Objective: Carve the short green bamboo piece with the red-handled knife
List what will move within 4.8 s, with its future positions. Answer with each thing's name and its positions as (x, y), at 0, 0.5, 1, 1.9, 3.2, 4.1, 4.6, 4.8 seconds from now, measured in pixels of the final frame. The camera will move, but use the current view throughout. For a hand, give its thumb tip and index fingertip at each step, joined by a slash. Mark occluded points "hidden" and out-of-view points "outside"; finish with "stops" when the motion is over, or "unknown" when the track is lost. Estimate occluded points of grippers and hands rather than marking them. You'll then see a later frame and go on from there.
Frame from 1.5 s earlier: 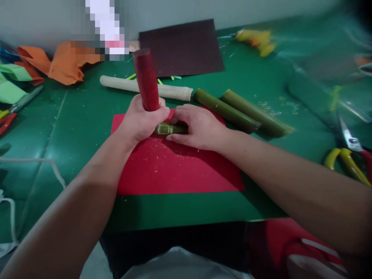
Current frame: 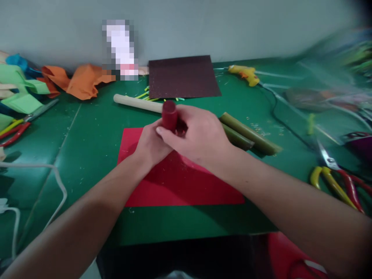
red-handled carving knife: (170, 119) (238, 112) (219, 121) (212, 121) stops
short green bamboo piece: hidden (188, 144) (180, 147) (179, 143) stops
left hand: (176, 137)/(175, 131) (178, 142)/(184, 132) (170, 150)/(176, 148) (170, 149)/(175, 147) (170, 145)/(172, 144) (169, 144)/(171, 144) (174, 144)/(171, 147) (174, 144)/(173, 145)
right hand: (159, 127)/(167, 126) (206, 111)/(219, 110) (183, 127)/(193, 130) (183, 129)/(189, 135) (182, 129)/(186, 135) (179, 128)/(185, 136) (182, 128)/(188, 134) (183, 126)/(187, 134)

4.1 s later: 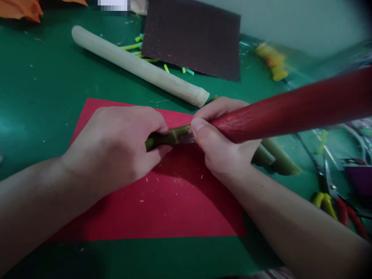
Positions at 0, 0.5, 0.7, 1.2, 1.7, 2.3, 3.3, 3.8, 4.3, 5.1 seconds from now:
red-handled carving knife: (264, 118) (261, 122) (262, 119) (264, 116) (267, 114) (272, 116) (269, 114) stops
left hand: (160, 137)/(162, 136) (168, 139)/(162, 141) (169, 140)/(165, 139) (166, 136)/(163, 138) (166, 136)/(162, 138) (169, 137)/(165, 141) stops
right hand: (183, 114)/(191, 131) (190, 116)/(198, 129) (192, 114)/(198, 130) (193, 114)/(199, 130) (193, 115)/(198, 133) (193, 116)/(199, 133) (194, 115)/(198, 130) (192, 118)/(196, 133) (191, 121)/(195, 135) (190, 118)/(196, 136)

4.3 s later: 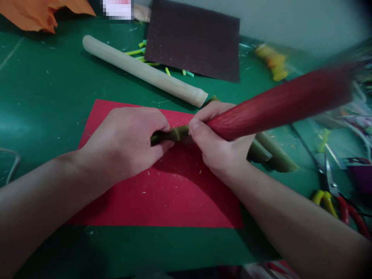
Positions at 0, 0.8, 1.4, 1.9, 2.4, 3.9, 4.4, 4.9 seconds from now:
red-handled carving knife: (256, 113) (257, 112) (261, 114) (258, 114) (261, 114) (262, 113) (264, 113) (258, 113)
right hand: (190, 119)/(193, 132) (189, 117)/(194, 133) (190, 116)/(193, 132) (191, 117)/(195, 132) (190, 118)/(194, 130) (190, 111)/(200, 130) (194, 115)/(197, 128) (193, 114)/(196, 129)

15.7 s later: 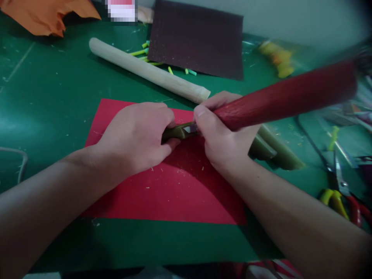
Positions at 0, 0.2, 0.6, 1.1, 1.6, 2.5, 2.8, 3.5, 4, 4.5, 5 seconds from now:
red-handled carving knife: (263, 104) (263, 101) (263, 100) (263, 100) (261, 103) (261, 104) (262, 105) (253, 104) (259, 102) (260, 104) (259, 100)

